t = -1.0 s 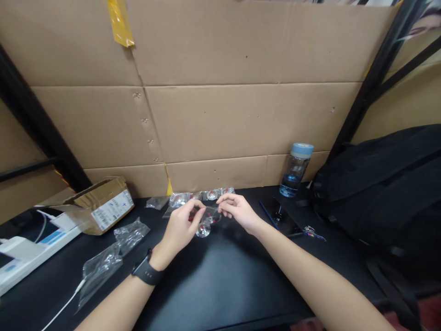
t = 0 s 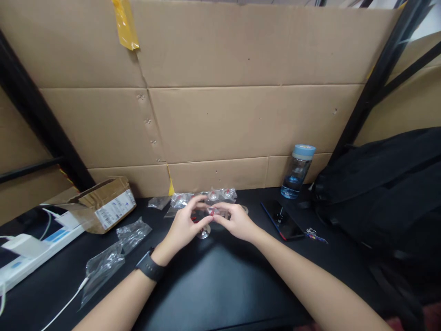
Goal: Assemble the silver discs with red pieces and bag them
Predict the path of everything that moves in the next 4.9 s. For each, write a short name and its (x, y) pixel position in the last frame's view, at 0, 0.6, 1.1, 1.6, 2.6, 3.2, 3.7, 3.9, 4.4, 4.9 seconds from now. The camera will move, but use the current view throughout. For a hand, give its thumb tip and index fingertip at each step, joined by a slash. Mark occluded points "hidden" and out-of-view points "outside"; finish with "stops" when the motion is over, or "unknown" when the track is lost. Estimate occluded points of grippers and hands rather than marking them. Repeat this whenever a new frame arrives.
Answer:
left hand: (212, 218)/(208, 198) (205, 210)/(206, 207) (207, 210)/(208, 205) (202, 204)/(201, 205) (213, 221)/(212, 197) (206, 211)/(208, 205) (208, 214)/(210, 205) (207, 211)/(209, 203) (206, 211)/(207, 213) (213, 217)/(211, 212)
right hand: (213, 217)/(209, 211) (215, 213)/(217, 209) (217, 214)/(216, 213) (217, 208)/(214, 213) (223, 202)/(218, 200) (215, 218)/(210, 207) (218, 209)/(214, 204) (218, 212)/(213, 203) (218, 212)/(217, 212) (215, 216)/(218, 205)

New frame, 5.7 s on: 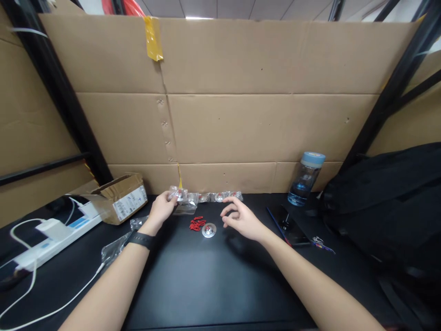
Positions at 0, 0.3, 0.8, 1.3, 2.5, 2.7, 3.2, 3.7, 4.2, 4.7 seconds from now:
clear plastic bag with silver disc: (177, 194) (182, 199) (196, 201) (206, 203) stops
empty clear plastic bags: (185, 209) (185, 209) hidden hidden (179, 208) (173, 209) (170, 212) stops
left hand: (178, 196)/(177, 194) (177, 205)/(178, 192) (192, 205)/(194, 203) (202, 210)/(207, 201) (188, 211)/(185, 203) (191, 207)/(189, 197) (190, 209)/(186, 206) (213, 231)/(218, 219) (184, 216)/(189, 209) (191, 207)/(194, 202)
right hand: (224, 219)/(224, 203) (225, 218)/(225, 202) (224, 221)/(223, 206) (222, 227)/(219, 212) (223, 232)/(218, 221) (223, 233)/(218, 223) (225, 230)/(220, 221) (223, 246)/(215, 225) (226, 245)/(217, 228) (230, 233)/(224, 219)

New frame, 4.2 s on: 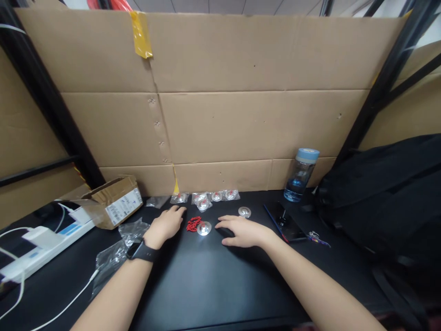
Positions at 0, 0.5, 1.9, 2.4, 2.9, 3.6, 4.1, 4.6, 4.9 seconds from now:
silver disc with red piece: (204, 228) (204, 228) (207, 220) (222, 234) stops
silver disc: (245, 211) hidden (241, 213) (241, 215) (242, 216) (243, 216) (242, 217) (242, 215) (229, 213)
small red piece: hidden hidden hidden hidden hidden (198, 226) (204, 221) (207, 219) (210, 217)
left hand: (181, 217)/(186, 209) (188, 207)/(191, 203) (206, 218)/(206, 221) (226, 239)/(231, 230) (226, 241)/(235, 237) (198, 229)/(199, 229) (202, 218)/(203, 221) (206, 221)/(209, 223) (210, 217)/(214, 218)
right hand: (224, 244)/(215, 228) (228, 232)/(222, 218) (246, 217)/(239, 215) (244, 219)/(237, 215) (244, 219)/(238, 216) (245, 221)/(237, 213) (246, 222)/(238, 215) (245, 221)/(238, 213) (228, 222)/(223, 208)

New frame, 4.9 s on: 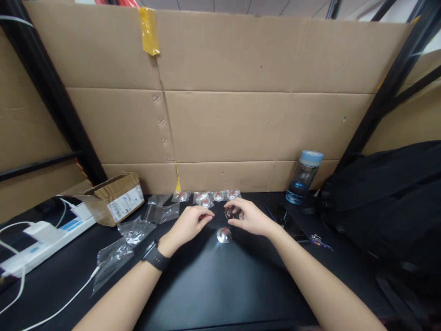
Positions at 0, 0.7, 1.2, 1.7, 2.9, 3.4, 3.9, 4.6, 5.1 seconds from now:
silver disc: (232, 213) (220, 217) stops
right hand: (230, 222)/(225, 208) (218, 228)/(216, 211) (217, 225)/(216, 208) (217, 225)/(216, 208) (217, 224)/(216, 209) (217, 223)/(217, 207) stops

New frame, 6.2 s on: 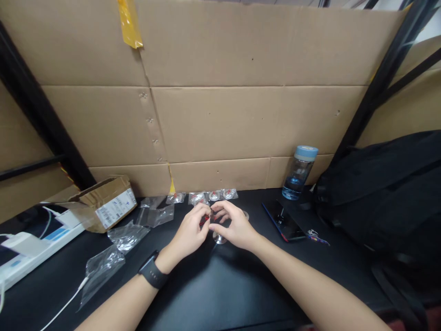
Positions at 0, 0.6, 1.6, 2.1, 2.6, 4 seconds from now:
silver disc: (213, 216) (215, 214) (218, 217) (238, 219) (216, 221) (213, 226)
small red piece: (208, 217) (208, 214) (215, 218) (237, 217) (217, 220) (214, 222)
left hand: (209, 219)/(214, 220) (211, 216)/(213, 217) (212, 219)/(215, 216) (212, 223)/(216, 224) (216, 222)/(219, 227) (213, 214)/(210, 206)
right hand: (211, 228)/(211, 210) (213, 222)/(215, 204) (217, 225)/(213, 210) (238, 229)/(230, 219) (217, 231)/(214, 214) (216, 222)/(214, 222)

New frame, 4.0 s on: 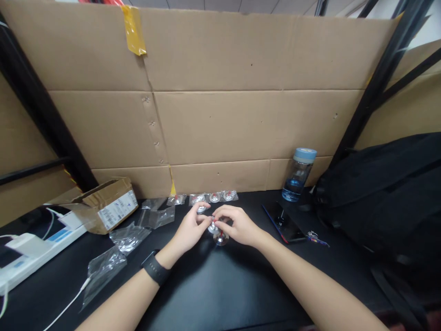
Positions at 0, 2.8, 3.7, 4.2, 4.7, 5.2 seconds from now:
left hand: (213, 215)/(210, 207) (197, 215)/(202, 216) (211, 231)/(214, 231) (209, 233)/(210, 230) (174, 219)/(176, 211) (166, 214)/(176, 209)
right hand: (216, 223)/(214, 223) (237, 214)/(237, 221) (219, 255)/(211, 227) (224, 235)/(216, 234) (225, 238)/(217, 237) (224, 236)/(220, 239)

